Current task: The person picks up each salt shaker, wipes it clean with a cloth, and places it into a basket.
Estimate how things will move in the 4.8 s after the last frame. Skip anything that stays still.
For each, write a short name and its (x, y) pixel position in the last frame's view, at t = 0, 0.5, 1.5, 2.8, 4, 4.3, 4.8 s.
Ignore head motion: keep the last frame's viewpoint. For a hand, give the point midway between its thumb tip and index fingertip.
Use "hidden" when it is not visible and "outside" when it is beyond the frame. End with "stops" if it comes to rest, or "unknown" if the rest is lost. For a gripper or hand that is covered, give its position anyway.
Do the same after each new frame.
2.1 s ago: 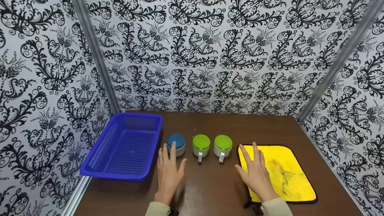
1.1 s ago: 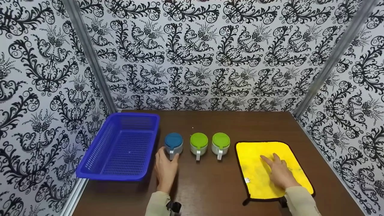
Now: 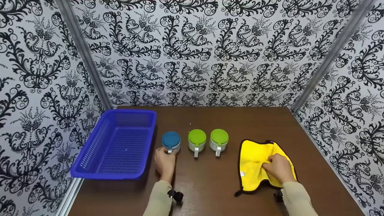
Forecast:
salt shaker with blue lid: (172, 142) (170, 144) (171, 141) (189, 143) (186, 144) (188, 147) (188, 151)
yellow cloth with black trim: (263, 164) (262, 160) (255, 152) (208, 156) (198, 168) (201, 164) (204, 159)
left hand: (174, 154) (171, 155) (169, 152) (189, 155) (184, 159) (185, 161) (187, 165)
right hand: (268, 168) (269, 167) (265, 149) (210, 149) (202, 161) (205, 156) (204, 152)

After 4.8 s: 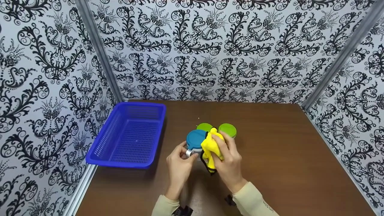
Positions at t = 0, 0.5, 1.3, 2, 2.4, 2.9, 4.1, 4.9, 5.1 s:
salt shaker with blue lid: (196, 142) (195, 143) (194, 141) (199, 145) (199, 147) (202, 147) (202, 153) stops
yellow cloth with black trim: (211, 148) (210, 148) (209, 157) (216, 150) (217, 149) (219, 157) (221, 155) (221, 160) (221, 162)
left hand: (195, 156) (195, 157) (189, 153) (193, 159) (194, 159) (195, 160) (192, 165) stops
right hand: (212, 144) (208, 148) (210, 151) (216, 145) (216, 146) (218, 152) (221, 147) (218, 150) (218, 153)

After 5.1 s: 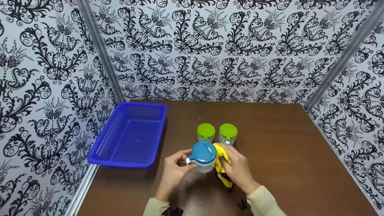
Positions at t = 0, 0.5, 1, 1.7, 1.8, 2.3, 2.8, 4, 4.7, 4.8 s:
salt shaker with blue lid: (204, 156) (205, 156) (207, 159) (210, 164) (210, 163) (207, 159) (207, 159) (205, 152) stops
yellow cloth with black trim: (222, 163) (222, 163) (227, 157) (225, 156) (225, 158) (223, 170) (224, 170) (228, 156) (215, 156) (212, 158)
right hand: (218, 153) (220, 153) (225, 149) (221, 151) (220, 152) (218, 158) (220, 157) (227, 150) (214, 159) (211, 161)

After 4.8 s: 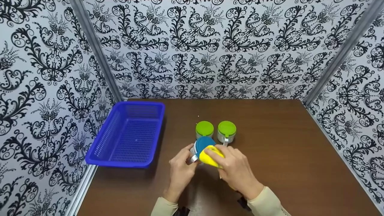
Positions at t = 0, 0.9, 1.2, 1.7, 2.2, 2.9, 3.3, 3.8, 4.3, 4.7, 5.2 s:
salt shaker with blue lid: (203, 148) (204, 154) (204, 154) (204, 152) (204, 153) (206, 157) (205, 157) (204, 157) (205, 158) (206, 158) (209, 159)
yellow cloth with black trim: (211, 157) (221, 153) (220, 152) (210, 158) (210, 158) (222, 152) (218, 152) (209, 158) (211, 155) (219, 151) (222, 151)
left hand: (197, 160) (196, 165) (196, 165) (199, 164) (196, 167) (198, 166) (198, 166) (198, 168) stops
right hand: (210, 160) (218, 151) (217, 152) (206, 161) (208, 160) (219, 150) (215, 153) (206, 161) (209, 158) (217, 152) (219, 150)

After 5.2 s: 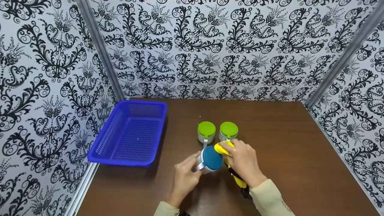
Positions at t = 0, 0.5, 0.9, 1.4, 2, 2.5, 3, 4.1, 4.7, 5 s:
salt shaker with blue lid: (211, 159) (210, 162) (206, 161) (202, 153) (202, 148) (194, 136) (175, 116) (134, 110) (133, 119) (134, 120)
yellow cloth with black trim: (224, 151) (216, 152) (210, 158) (216, 156) (226, 155) (235, 155) (242, 160) (247, 164) stops
left hand: (201, 169) (204, 170) (200, 170) (198, 164) (196, 158) (187, 147) (168, 126) (133, 117) (132, 124) (133, 128)
right hand: (221, 150) (214, 154) (210, 161) (214, 160) (223, 150) (234, 147) (241, 149) (246, 153) stops

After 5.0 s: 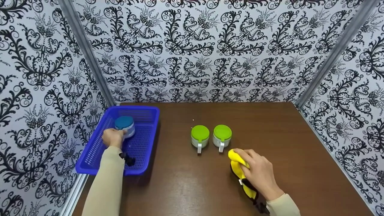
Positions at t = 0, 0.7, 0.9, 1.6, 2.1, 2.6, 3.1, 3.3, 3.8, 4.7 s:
yellow cloth with black trim: (239, 168) (239, 169) (240, 169) (239, 170) (236, 170) (233, 168) (231, 168) (231, 168) (226, 164) (218, 146)
salt shaker with green lid: (200, 136) (200, 136) (200, 136) (200, 136) (200, 136) (200, 136) (200, 135) (199, 136) (201, 141) (209, 145)
left hand: (125, 135) (121, 131) (122, 124) (164, 125) (189, 139) (201, 146) (201, 147) (197, 148) (199, 151) (210, 155)
right hand: (238, 158) (238, 159) (238, 159) (238, 160) (234, 160) (231, 158) (233, 156) (234, 157) (230, 153) (218, 141)

